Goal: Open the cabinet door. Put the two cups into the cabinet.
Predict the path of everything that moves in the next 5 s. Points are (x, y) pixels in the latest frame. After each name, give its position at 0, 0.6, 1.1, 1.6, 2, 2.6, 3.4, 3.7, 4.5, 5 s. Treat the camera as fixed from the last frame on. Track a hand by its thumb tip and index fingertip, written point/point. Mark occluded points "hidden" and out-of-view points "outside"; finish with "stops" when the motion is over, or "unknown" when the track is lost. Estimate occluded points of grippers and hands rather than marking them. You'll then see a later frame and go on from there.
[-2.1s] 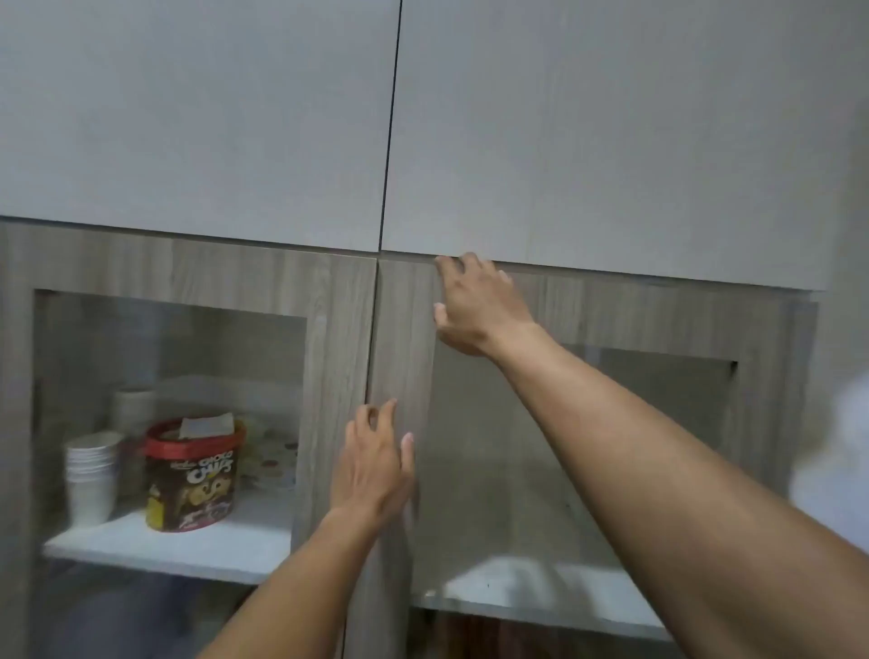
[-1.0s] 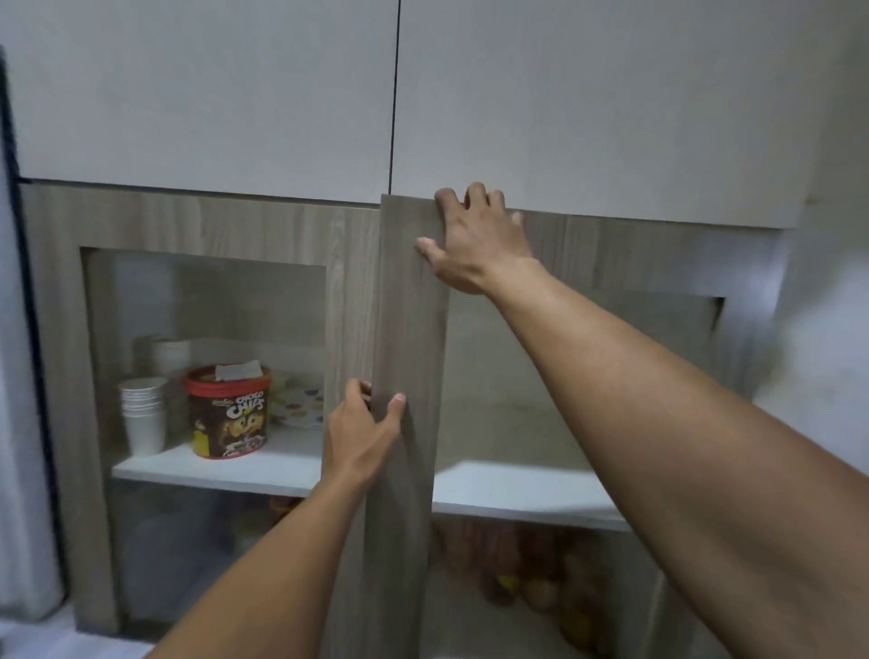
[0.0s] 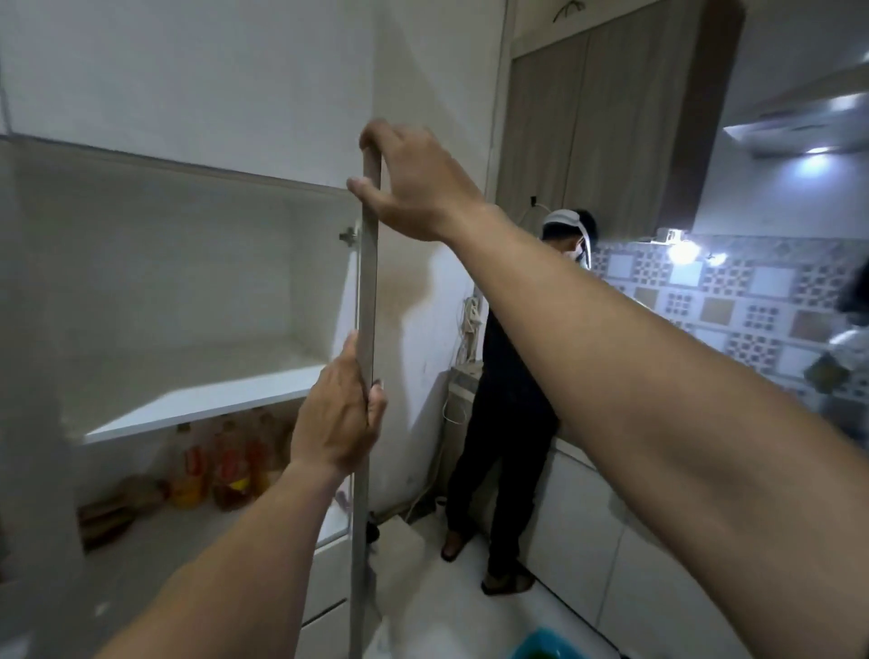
wood-framed glass cabinet door: (367, 435) (462, 405) (479, 378) (481, 372) (489, 370) (474, 397) stops
left hand: (377, 383)/(357, 331) (564, 370)/(525, 311) (592, 359)/(552, 306) (597, 357)/(558, 305) (597, 340)/(567, 299) (354, 329)/(332, 290) outside outside unknown
right hand: (355, 179)/(371, 155) (568, 225)/(568, 185) (597, 236)/(595, 192) (605, 239)/(599, 195) (603, 240)/(596, 194) (381, 276)/(382, 240) outside outside outside outside

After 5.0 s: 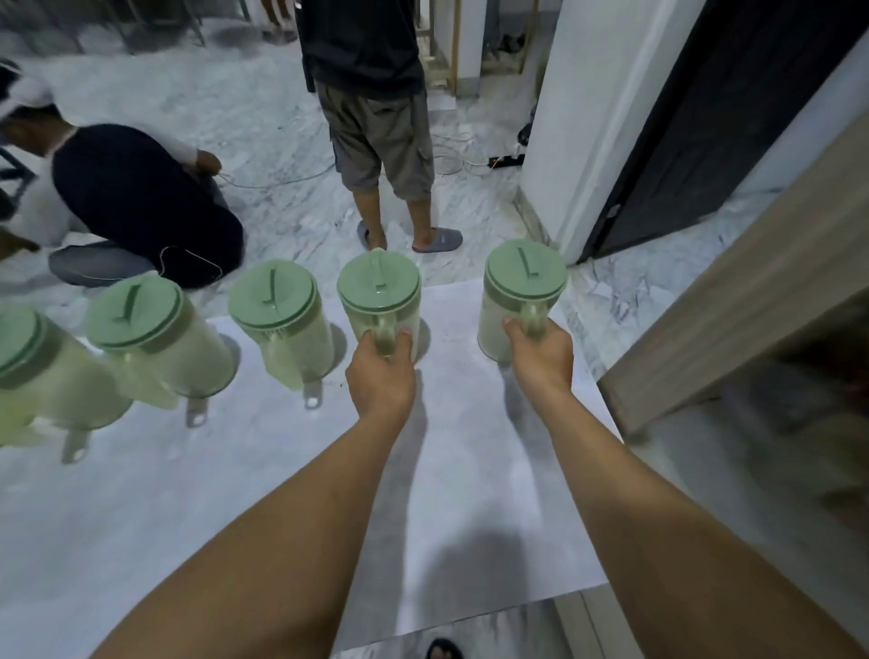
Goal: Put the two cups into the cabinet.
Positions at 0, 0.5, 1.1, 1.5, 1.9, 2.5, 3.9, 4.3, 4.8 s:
green-lidded plastic cup: (519, 300) (561, 292) hidden hidden hidden hidden hidden hidden hidden
green-lidded plastic cup: (382, 303) (409, 285) (470, 297) hidden hidden hidden hidden hidden hidden
left hand: (400, 327)/(396, 341) (416, 302)/(414, 318) (496, 276)/(481, 336) unknown
right hand: (512, 319)/(519, 326) (558, 303)/(556, 313) unknown

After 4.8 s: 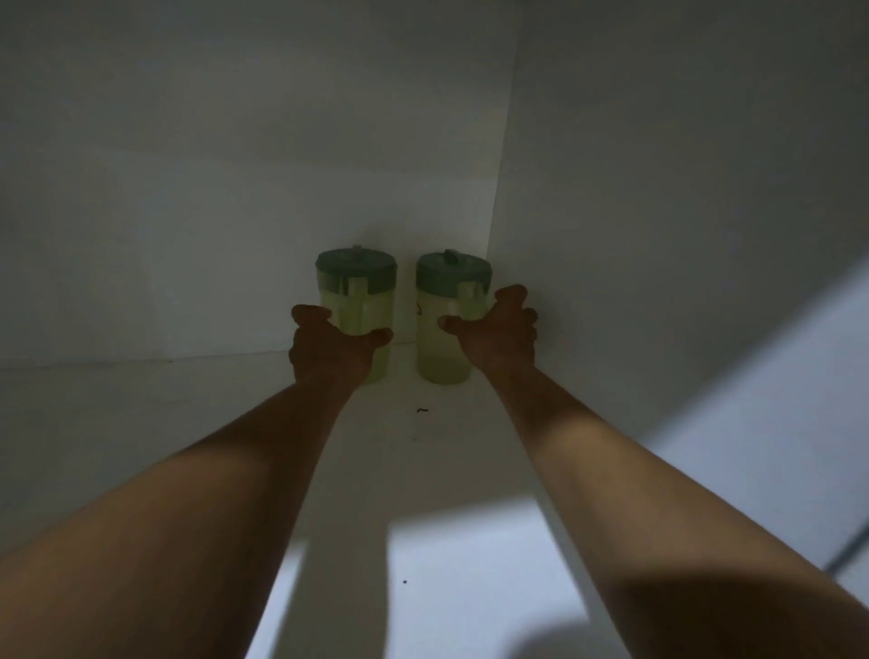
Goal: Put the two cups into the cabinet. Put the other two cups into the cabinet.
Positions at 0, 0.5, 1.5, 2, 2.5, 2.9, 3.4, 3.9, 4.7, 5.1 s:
left hand: (393, 328)/(328, 316) (354, 339)/(297, 236) unknown
right hand: (437, 315)/(497, 298) (459, 342)/(503, 252) unknown

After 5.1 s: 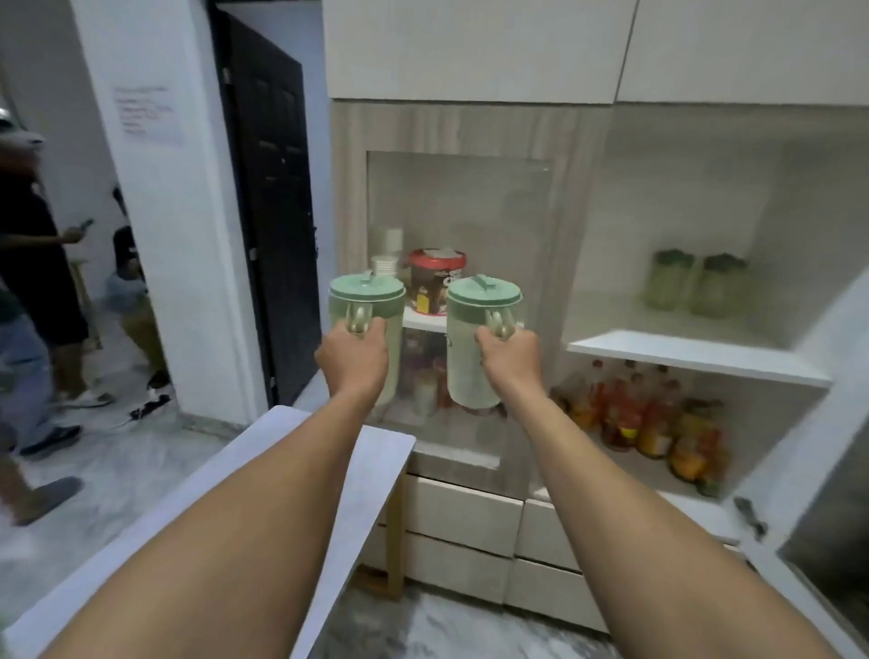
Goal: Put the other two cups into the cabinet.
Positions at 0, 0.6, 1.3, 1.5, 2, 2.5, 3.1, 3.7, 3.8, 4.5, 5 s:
green-lidded plastic cup: (481, 341) (792, 336) (817, 299) (784, 277) (713, 271) (657, 276) (645, 270) stops
green-lidded plastic cup: (367, 338) (651, 303) (714, 275) (690, 258) (649, 260) (612, 269) stops
left hand: (374, 320)/(375, 339) (661, 279)/(657, 302) (720, 259)/(720, 275) (696, 244)/(696, 258) (654, 247)/(652, 257) (619, 255)/(611, 267) (614, 260)/(608, 268) (638, 261)/(615, 249) (649, 259)/(627, 243) (655, 224)/(639, 207) (495, 276)/(466, 255)
right hand: (479, 331)/(478, 342) (794, 318)/(790, 333) (819, 292)/(820, 299) (787, 270)/(782, 274) (715, 261)/(714, 269) (653, 275)/(658, 281) (642, 267)/(645, 274) (652, 276)/(662, 275) (662, 270)/(674, 268) (665, 235)/(685, 223) (522, 269)/(529, 253)

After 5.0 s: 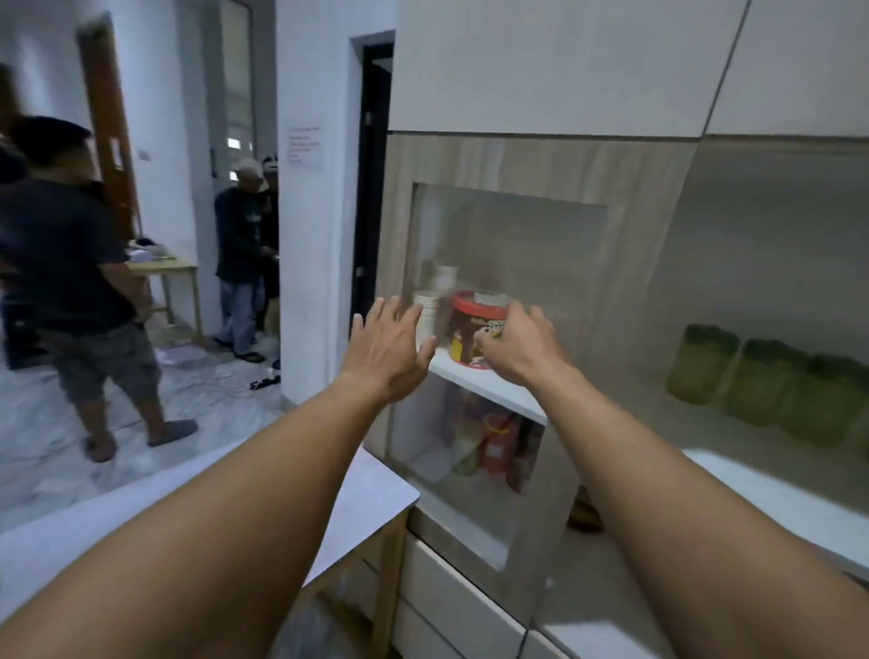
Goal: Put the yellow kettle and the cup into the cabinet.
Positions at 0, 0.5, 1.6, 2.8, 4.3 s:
green-lidded plastic cup: hidden outside outside outside (822, 430)
yellow plastic kettle: hidden outside outside outside (669, 378)
left hand: (433, 335)/(416, 303) (123, 379)/(106, 350) outside outside (686, 336)/(678, 363)
right hand: (479, 333)/(507, 315) (186, 359)/(230, 333) outside (33, 437)/(36, 439) (848, 417)/(842, 432)

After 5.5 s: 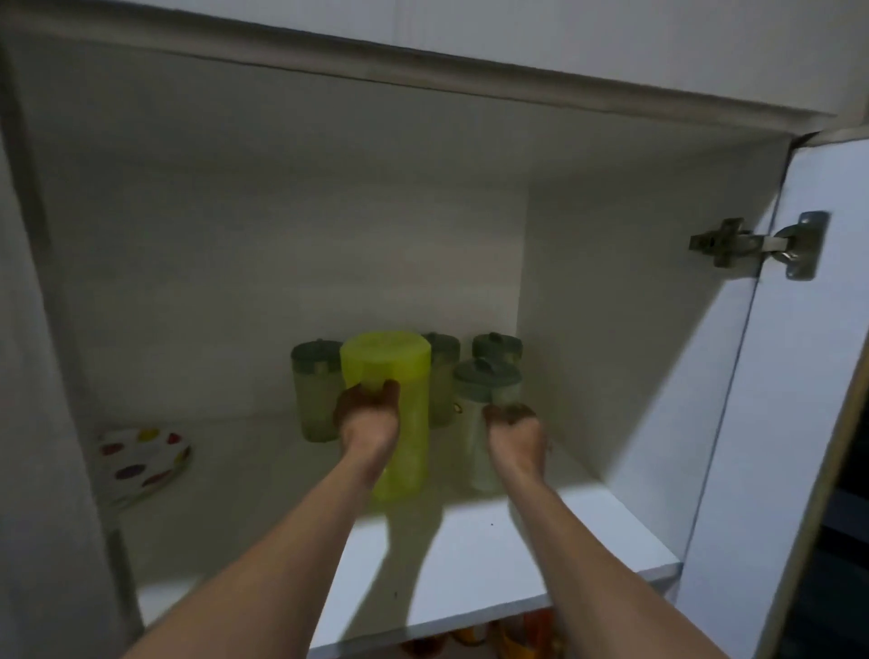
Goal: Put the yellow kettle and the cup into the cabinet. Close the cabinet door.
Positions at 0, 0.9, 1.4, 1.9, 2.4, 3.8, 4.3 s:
wood-framed glass cabinet door: (794, 448) (794, 448) (794, 448) (794, 448) outside hidden hidden
yellow plastic kettle: (387, 413) (400, 393) stops
left hand: (382, 378)/(387, 405) (441, 381)/(385, 380) (485, 357)/(473, 332) outside unknown
right hand: (488, 408)/(489, 415) (473, 409)/(513, 399) (569, 416)/(592, 373) outside unknown

